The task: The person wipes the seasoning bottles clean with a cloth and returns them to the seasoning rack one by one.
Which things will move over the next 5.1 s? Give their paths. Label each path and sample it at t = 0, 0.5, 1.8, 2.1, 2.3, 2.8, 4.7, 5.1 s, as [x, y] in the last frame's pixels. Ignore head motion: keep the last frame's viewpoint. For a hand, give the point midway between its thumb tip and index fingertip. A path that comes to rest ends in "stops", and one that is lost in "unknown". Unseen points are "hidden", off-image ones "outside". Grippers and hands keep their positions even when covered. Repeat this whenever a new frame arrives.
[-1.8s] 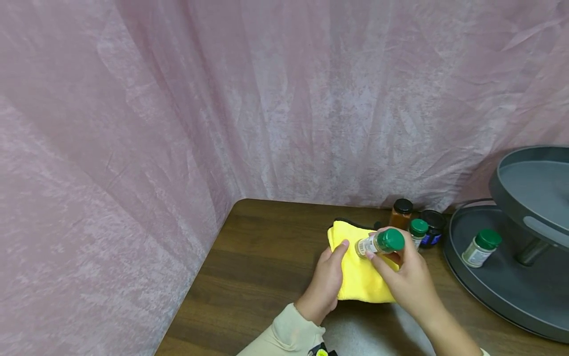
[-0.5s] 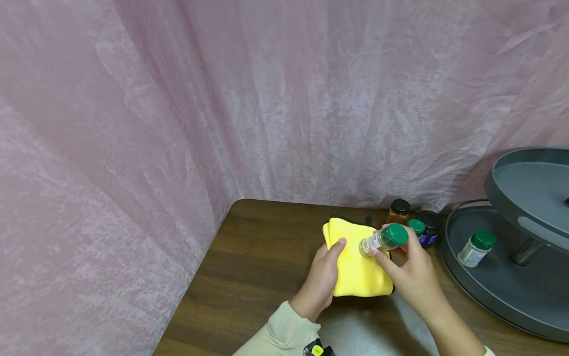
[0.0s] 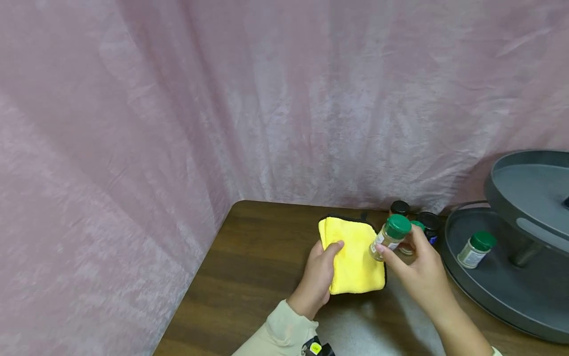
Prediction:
green-capped spice bottle: [390, 236] [411, 236] [490, 254] [496, 264] [499, 270] [497, 273] [478, 258] [478, 258]
right hand: [381, 236] [400, 237] [492, 257] [504, 269] [510, 273] [504, 277] unknown

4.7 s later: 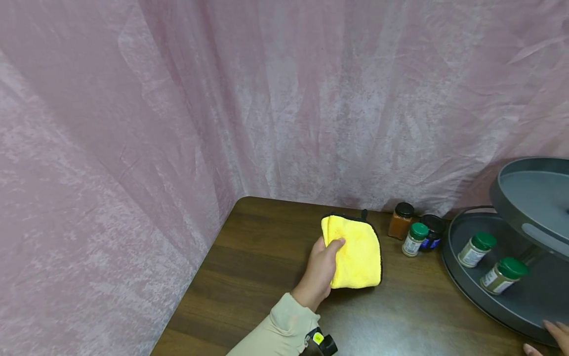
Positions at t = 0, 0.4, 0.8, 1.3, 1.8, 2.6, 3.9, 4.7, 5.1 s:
small green-capped spice bottle: [414, 239] [414, 239] [414, 239] [414, 239] [414, 239] [414, 239] [407, 241] [376, 260] [372, 260]
gray two-tier rotating seasoning rack: hidden [526, 253] [525, 252] [525, 252] [523, 252] [515, 250] stops

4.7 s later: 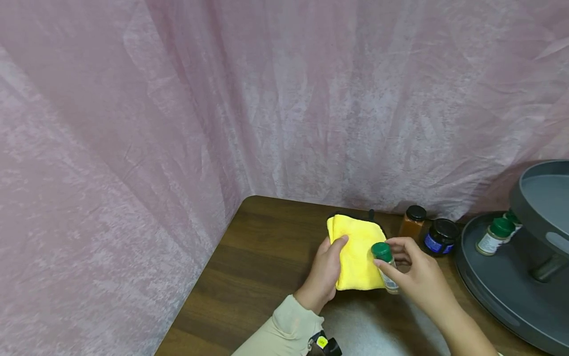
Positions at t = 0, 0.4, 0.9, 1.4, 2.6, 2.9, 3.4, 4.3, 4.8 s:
yellow cloth: [358, 252] [358, 251] [362, 249] [370, 245] [363, 246] [366, 253] [370, 249] [363, 248] [364, 250]
small green-capped spice bottle: [386, 266] [382, 265] [388, 258] [392, 261] [384, 265] [390, 259] [393, 260] [384, 264] [390, 255]
left hand: [348, 234] [357, 246] [365, 256] [370, 264] [367, 252] [369, 254] [372, 260] [367, 249] [368, 251]
right hand: [376, 251] [371, 252] [376, 254] [378, 257] [368, 260] [376, 254] [380, 254] [373, 260] [380, 250]

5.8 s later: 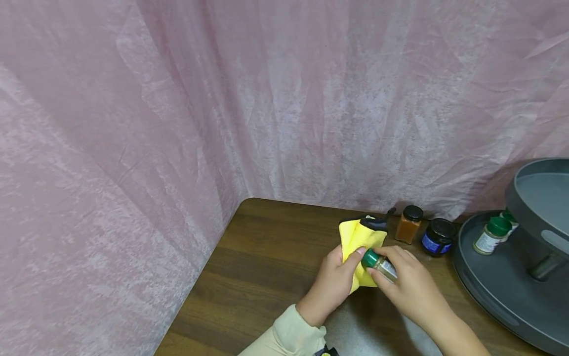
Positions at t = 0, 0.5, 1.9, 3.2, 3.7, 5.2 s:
yellow cloth: [361, 245] [359, 247] [354, 236] [348, 235] [353, 240] [354, 241]
small green-capped spice bottle: [380, 264] [382, 253] [377, 254] [367, 257] [376, 248] [377, 244]
right hand: [367, 260] [370, 249] [375, 242] [368, 246] [376, 240] [377, 239]

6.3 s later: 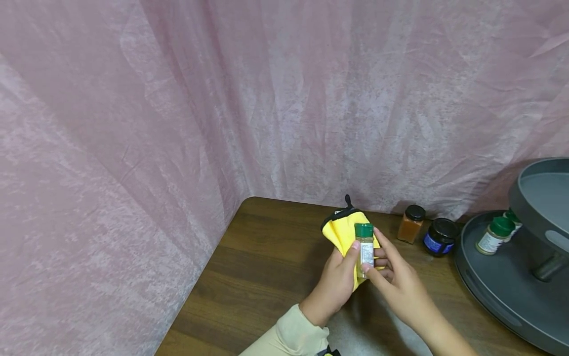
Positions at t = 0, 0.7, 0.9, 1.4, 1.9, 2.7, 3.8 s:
yellow cloth: [346, 235] [352, 241] [346, 238] [345, 235] [355, 244] [344, 235] [342, 235]
small green-capped spice bottle: [365, 249] [373, 245] [367, 249] [366, 248] [377, 239] [363, 252] [364, 249]
left hand: [359, 240] [367, 249] [360, 242] [360, 242] [370, 249] [358, 239] [358, 240]
right hand: [364, 246] [371, 244] [364, 248] [366, 244] [376, 238] [365, 246] [364, 245]

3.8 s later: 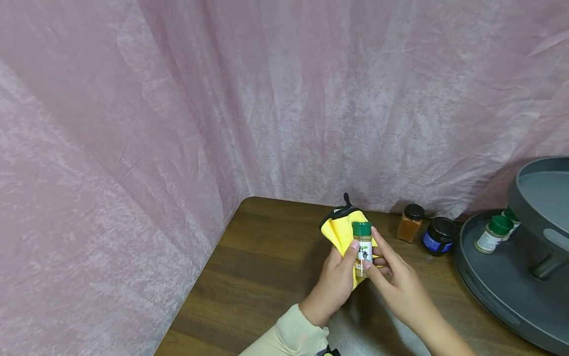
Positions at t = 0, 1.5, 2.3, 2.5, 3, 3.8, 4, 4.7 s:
yellow cloth: [341, 234] [344, 234] [350, 241] [342, 236] [345, 236] [345, 238] [343, 236] [357, 239]
small green-capped spice bottle: [363, 248] [365, 248] [371, 245] [364, 250] [364, 253] [367, 253] [362, 254] [379, 248]
left hand: [357, 239] [359, 240] [364, 246] [357, 240] [360, 241] [360, 244] [357, 240] [372, 252]
right hand: [364, 244] [366, 244] [370, 242] [363, 246] [365, 244] [364, 245] [363, 245] [377, 240]

